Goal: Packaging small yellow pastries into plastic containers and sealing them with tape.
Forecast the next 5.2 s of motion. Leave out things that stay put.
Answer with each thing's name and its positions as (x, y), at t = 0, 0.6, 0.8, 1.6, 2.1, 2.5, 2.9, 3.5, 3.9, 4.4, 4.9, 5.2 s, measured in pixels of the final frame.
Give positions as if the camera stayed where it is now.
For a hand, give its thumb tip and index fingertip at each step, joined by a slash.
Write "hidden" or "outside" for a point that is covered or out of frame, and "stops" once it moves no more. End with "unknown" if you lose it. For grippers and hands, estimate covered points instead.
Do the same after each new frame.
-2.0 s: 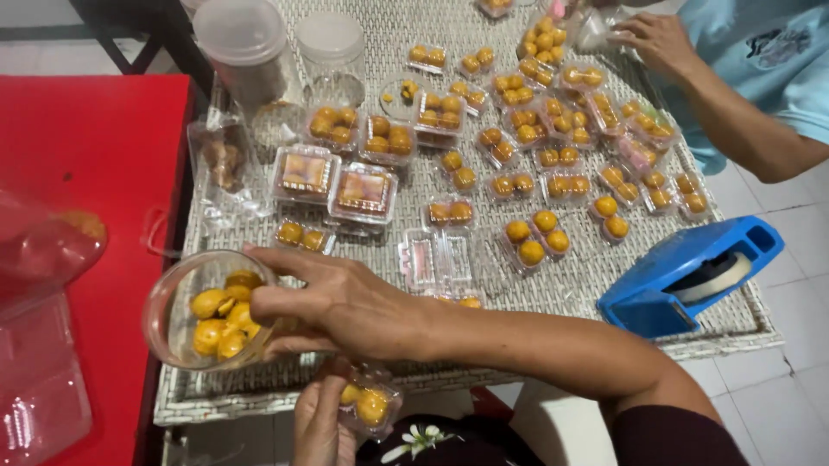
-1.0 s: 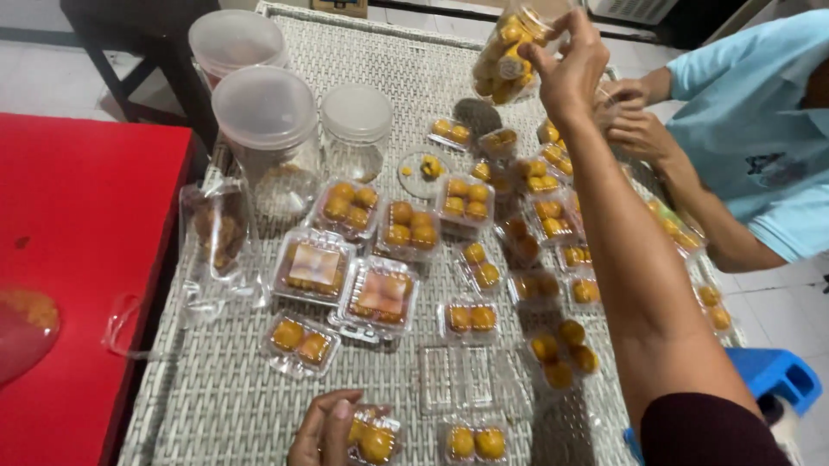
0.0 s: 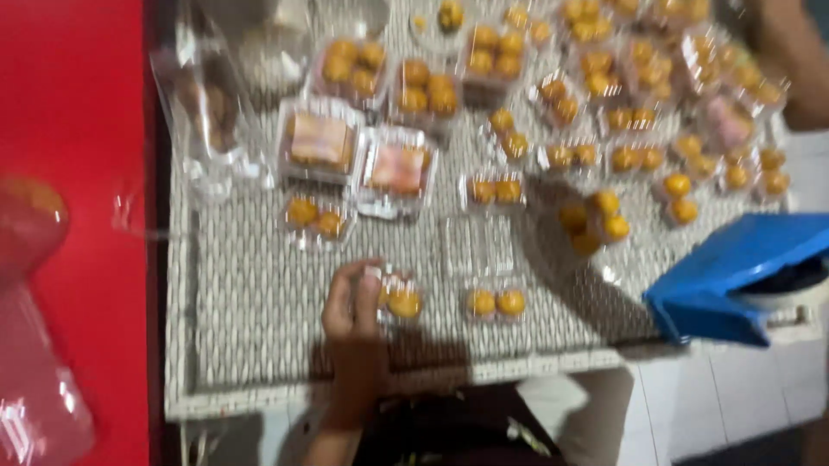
small clear clamshell with two pastries: (398, 298) (504, 407) (553, 409) (596, 383) (611, 377) (627, 378) (621, 382) (605, 372) (597, 376) (606, 380) stops
left hand: (371, 278)/(384, 266) (510, 388)/(505, 375) (575, 393)/(561, 372) (621, 361)/(597, 330) (625, 359)/(608, 327) (630, 365)/(617, 335) (635, 374)/(620, 344) (628, 363)/(609, 337) (640, 377)/(620, 349) (642, 378)/(624, 356) stops
right hand: (690, 165)/(729, 113) (536, 383)/(524, 378) (572, 391)/(563, 384) (628, 370)/(607, 378) (639, 377)/(635, 361) (644, 381)/(654, 373) (637, 377)/(641, 379) (648, 377)/(651, 370) (614, 372)/(610, 367) (620, 372)/(618, 381) (616, 380)/(606, 384) (623, 385)/(623, 398)

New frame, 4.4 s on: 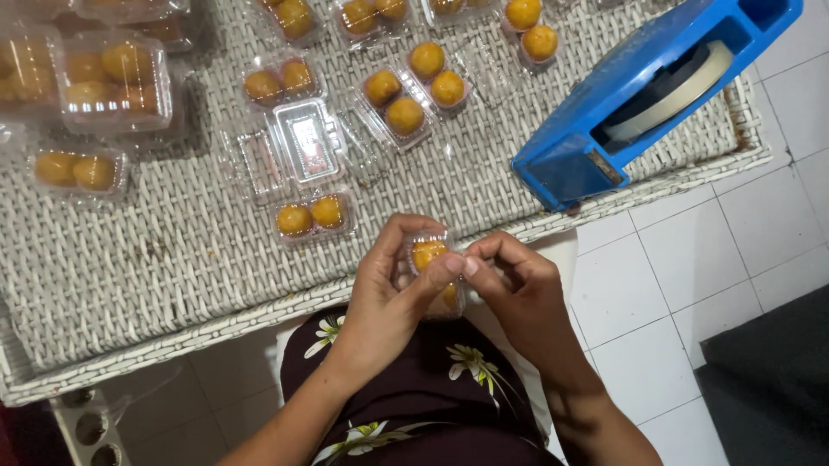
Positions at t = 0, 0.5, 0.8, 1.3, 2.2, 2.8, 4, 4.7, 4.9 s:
small clear clamshell with two pastries: (435, 273) (430, 273) (437, 274) (465, 268) (469, 261) (445, 239) (467, 246) (459, 232) (459, 233)
left hand: (458, 261)/(443, 240) (455, 260)/(440, 239) (463, 261)/(448, 240) (477, 246)/(473, 233) (497, 267)/(491, 232) (457, 246)/(456, 213) (479, 256)/(469, 220) (475, 248)/(467, 192) (477, 249)/(456, 220)
right hand: (465, 261)/(466, 272) (460, 271)/(456, 278) (467, 275)/(474, 289) (489, 277)/(495, 282) (516, 265)/(507, 258) (495, 266)/(486, 257) (625, 141)/(584, 122) (624, 155)/(597, 140) (624, 155)/(604, 144)

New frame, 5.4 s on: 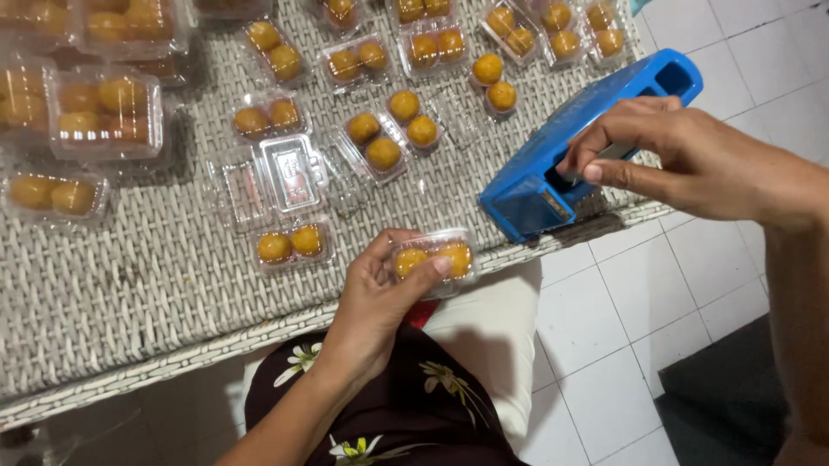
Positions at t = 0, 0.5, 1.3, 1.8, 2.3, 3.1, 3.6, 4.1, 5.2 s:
small clear clamshell with two pastries: (433, 261) (448, 266) (445, 271) (446, 263) (441, 263) (432, 271) (434, 276) (436, 279) (444, 265)
strip of clear tape: (574, 185) (572, 197) (436, 251) (433, 241) (433, 241) (423, 253) (430, 255) (428, 259) (449, 241)
left hand: (443, 264)/(428, 245) (455, 274)/(440, 245) (440, 279)/(441, 248) (439, 269)/(444, 243) (439, 272)/(440, 242) (437, 270)/(441, 250) (428, 265)/(439, 262) (425, 264)/(436, 263) (419, 256)/(434, 256)
right hand: (590, 178)/(570, 179) (589, 197)/(569, 197) (440, 250)/(439, 256) (437, 246)/(437, 250) (446, 239)/(405, 175) (438, 251)/(400, 197) (437, 261)/(409, 212) (437, 261)/(412, 213) (475, 236)/(480, 232)

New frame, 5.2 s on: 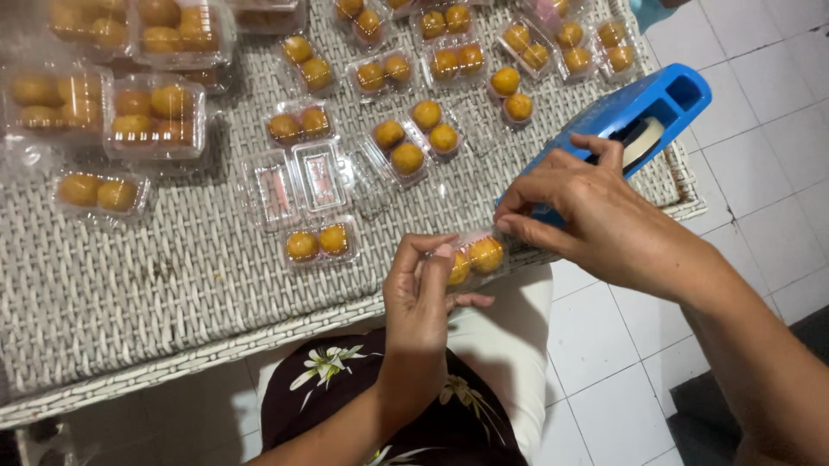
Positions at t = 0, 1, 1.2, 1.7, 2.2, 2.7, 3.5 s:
small clear clamshell with two pastries: (470, 260) (471, 260) (470, 267) (465, 272) (459, 278) (460, 273) (476, 281)
strip of clear tape: (474, 238) (470, 240) (462, 250) (450, 257) (444, 261) (445, 253) (470, 262)
left hand: (445, 251)/(459, 252) (444, 251)/(461, 257) (447, 253)/(460, 264) (440, 261)/(442, 241) (441, 266)/(446, 254) (443, 259)/(445, 250) (462, 262)/(460, 265)
right hand: (500, 233)/(503, 230) (494, 230)/(487, 196) (470, 256)/(470, 234) (461, 257)/(470, 249) (441, 258)/(463, 260) (445, 253)/(457, 250) (485, 263)/(506, 260)

